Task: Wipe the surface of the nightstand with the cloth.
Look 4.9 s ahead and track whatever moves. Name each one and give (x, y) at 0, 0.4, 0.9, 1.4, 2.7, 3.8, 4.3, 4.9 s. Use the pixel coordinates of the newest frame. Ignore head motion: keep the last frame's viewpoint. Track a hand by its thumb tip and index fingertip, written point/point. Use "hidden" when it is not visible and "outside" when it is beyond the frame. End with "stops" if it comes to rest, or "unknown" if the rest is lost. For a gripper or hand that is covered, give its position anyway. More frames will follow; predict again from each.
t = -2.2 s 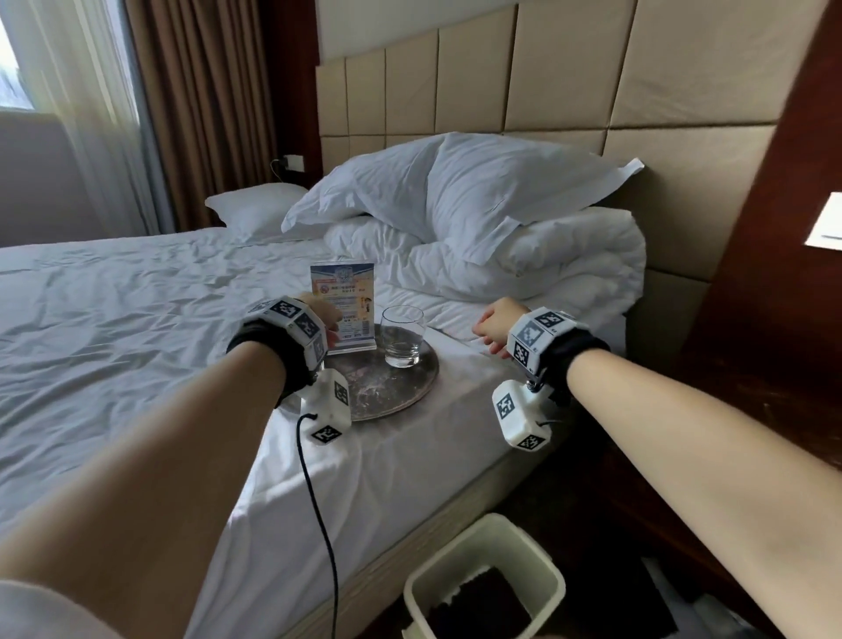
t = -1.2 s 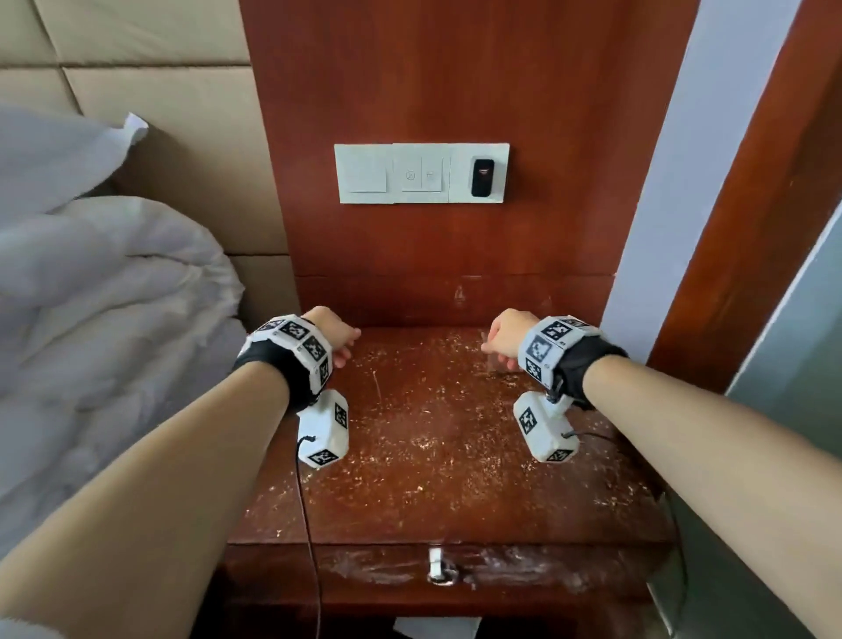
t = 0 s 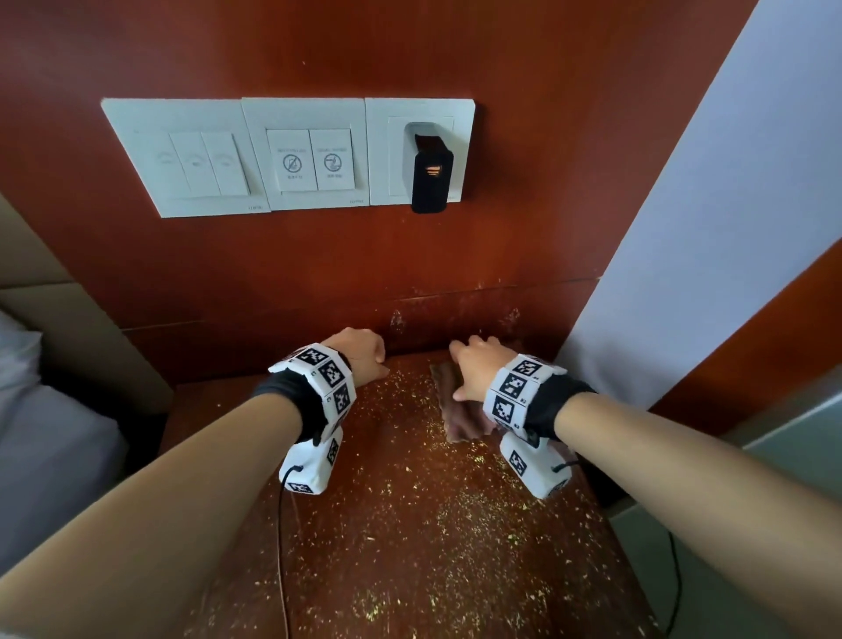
brown cloth: (471, 401) (475, 397) (470, 380) (477, 395) (471, 395) (476, 398) (482, 402) (489, 405)
left hand: (388, 367)/(381, 360) (398, 408)/(391, 372) (399, 418)/(390, 373) (399, 422)/(384, 386) (398, 421)/(388, 378) (398, 423)/(388, 370) (401, 435)/(386, 375) (399, 435)/(386, 375)
right hand: (457, 395)/(458, 356) (458, 410)/(466, 368) (453, 394)/(460, 351) (462, 408)/(469, 362) (453, 409)/(457, 364) (460, 414)/(462, 367) (466, 420)/(466, 369) (476, 422)/(472, 373)

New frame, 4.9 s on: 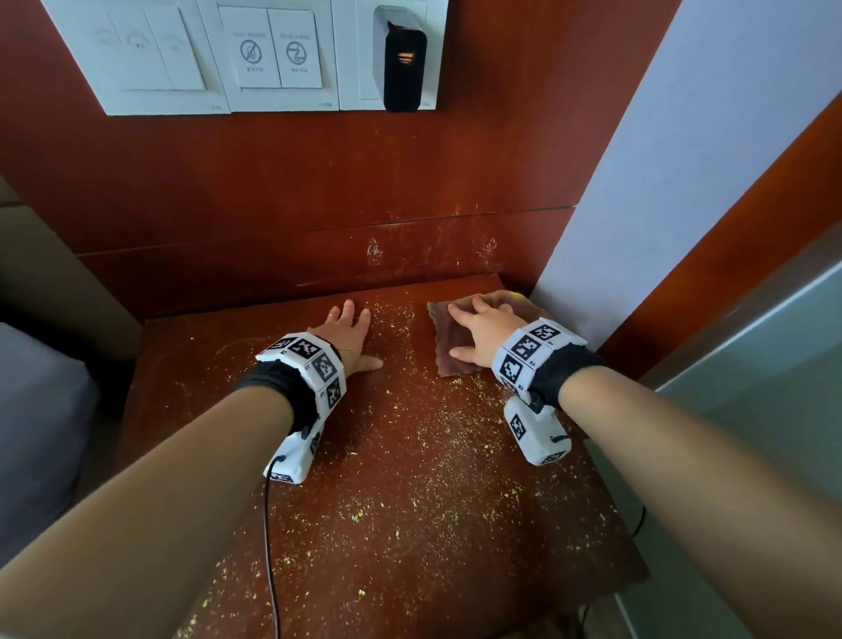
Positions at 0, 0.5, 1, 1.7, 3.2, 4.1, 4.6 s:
brown cloth: (467, 333) (492, 362) (487, 362) (465, 325) (407, 322) (387, 319) (424, 316)
left hand: (379, 363)/(365, 308) (379, 362)/(363, 308) (379, 362)/(363, 307) (378, 361)/(362, 306) (332, 402)/(303, 329) stops
right hand: (454, 349)/(451, 305) (484, 380)/(479, 330) (477, 380)/(472, 330) (452, 343)/(447, 297) (387, 346)/(381, 297) (368, 343)/(367, 294) (405, 336)/(406, 291)

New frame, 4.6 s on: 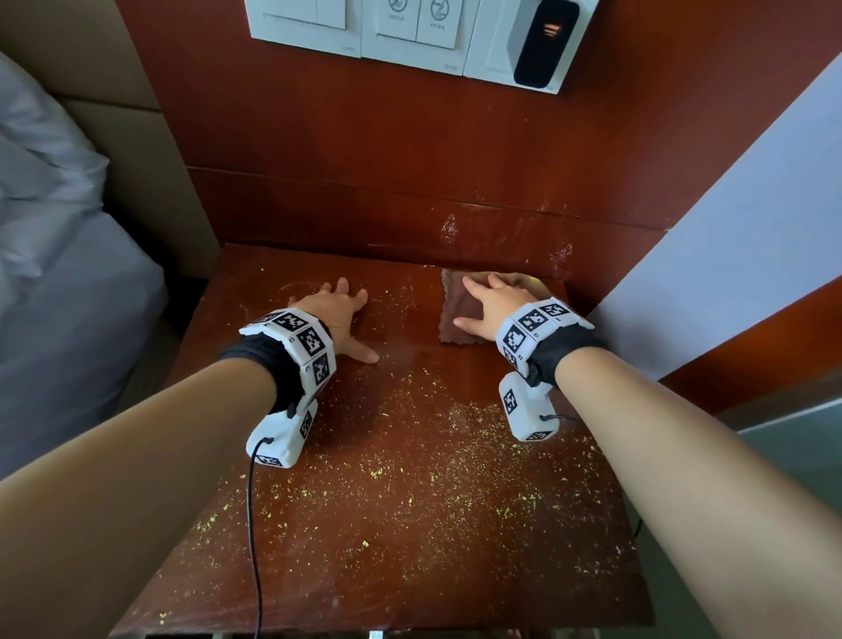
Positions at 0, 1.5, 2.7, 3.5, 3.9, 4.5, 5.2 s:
brown cloth: (479, 304) (476, 300) (535, 370) (549, 418) (541, 383) (555, 451) (530, 377)
left hand: (374, 362)/(362, 286) (374, 362)/(365, 285) (472, 368)/(469, 314) (467, 388)/(469, 327) stops
right hand: (456, 319)/(466, 275) (450, 316)/(461, 274) (523, 390)/(525, 339) (537, 440)/(539, 378) (528, 402)/(532, 349) (544, 478)/(545, 410) (508, 397)/(519, 344)

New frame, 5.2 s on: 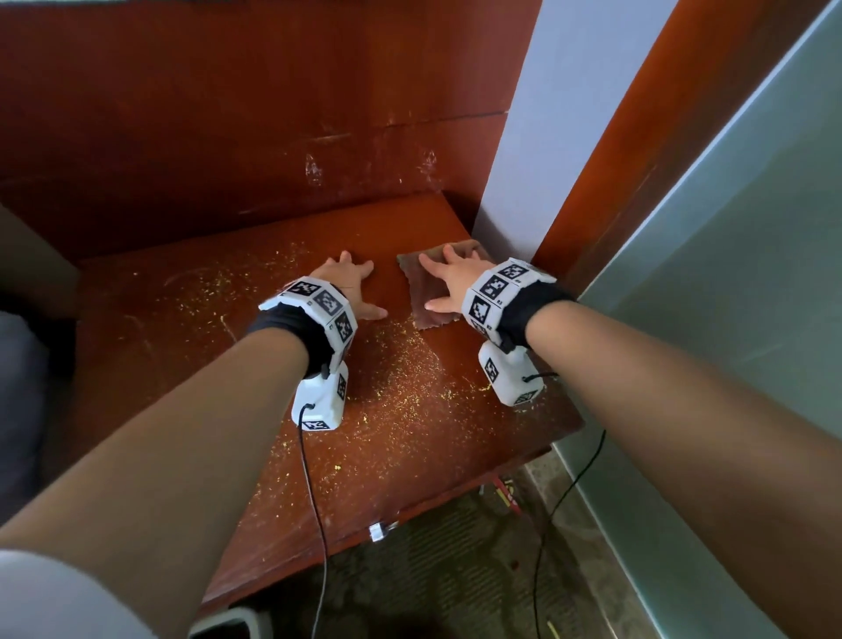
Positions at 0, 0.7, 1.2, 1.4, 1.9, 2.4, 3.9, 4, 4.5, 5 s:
brown cloth: (438, 282) (447, 303) (399, 285) (388, 284) (404, 270) (389, 243) (264, 246) (252, 255) (241, 258) (231, 244)
left hand: (386, 312)/(369, 256) (380, 312)/(368, 251) (278, 323)/(257, 259) (277, 318)/(256, 253) (420, 304)/(422, 273) (388, 270)/(392, 251) (304, 284)/(279, 248) (295, 293)/(270, 258) (285, 292)/(258, 256) (280, 276)/(249, 236)
right hand: (425, 306)/(420, 257) (423, 335)/(411, 285) (350, 325)/(339, 275) (343, 316)/(332, 271) (456, 290)/(461, 245) (426, 310)/(442, 245) (356, 314)/(360, 243) (356, 315)/(360, 242) (348, 315)/(356, 243) (348, 315)/(354, 241)

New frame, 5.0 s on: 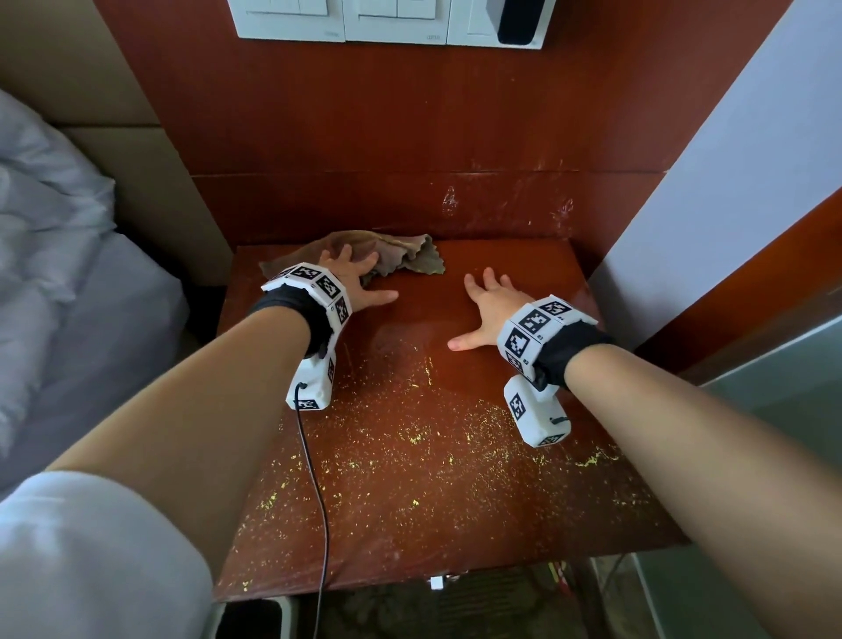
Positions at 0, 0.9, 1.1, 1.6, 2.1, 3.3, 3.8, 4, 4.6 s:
brown cloth: (360, 257) (317, 275) (304, 265) (303, 257) (288, 297) (308, 272) (403, 274) (462, 281) (469, 295)
left hand: (397, 296)/(376, 252) (358, 317)/(338, 277) (343, 301)/(325, 262) (339, 293)/(321, 253) (327, 348)/(310, 298) (356, 314)/(333, 269) (451, 322)/(426, 276) (510, 335)/(490, 290) (383, 337)/(343, 268)
right hand: (450, 347)/(470, 274) (403, 322)/(419, 263) (396, 315)/(416, 258) (398, 313)/(415, 256) (396, 313)/(414, 257) (397, 310)/(416, 255) (491, 303)/(504, 253) (514, 305)/(525, 256) (423, 317)/(414, 276)

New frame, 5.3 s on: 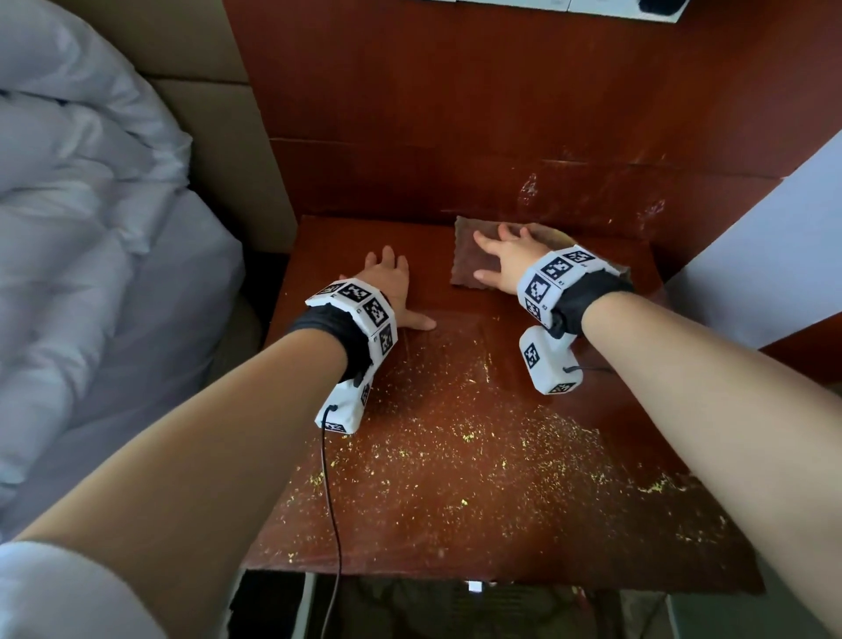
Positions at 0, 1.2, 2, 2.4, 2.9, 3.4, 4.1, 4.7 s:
brown cloth: (513, 256) (551, 351) (654, 439) (680, 494) (679, 458) (702, 535) (675, 449) (666, 499)
left hand: (430, 327)/(400, 254) (437, 332)/(411, 247) (572, 409)/(562, 327) (579, 413)/(562, 327) (574, 413)/(561, 324) (577, 407)/(563, 321) stops
right hand: (477, 274)/(476, 232) (499, 369)/(503, 316) (632, 466)/(647, 404) (665, 523)/(680, 455) (672, 487)/(688, 423) (692, 566)/(710, 492) (658, 475)/(684, 418) (642, 529)/(660, 461)

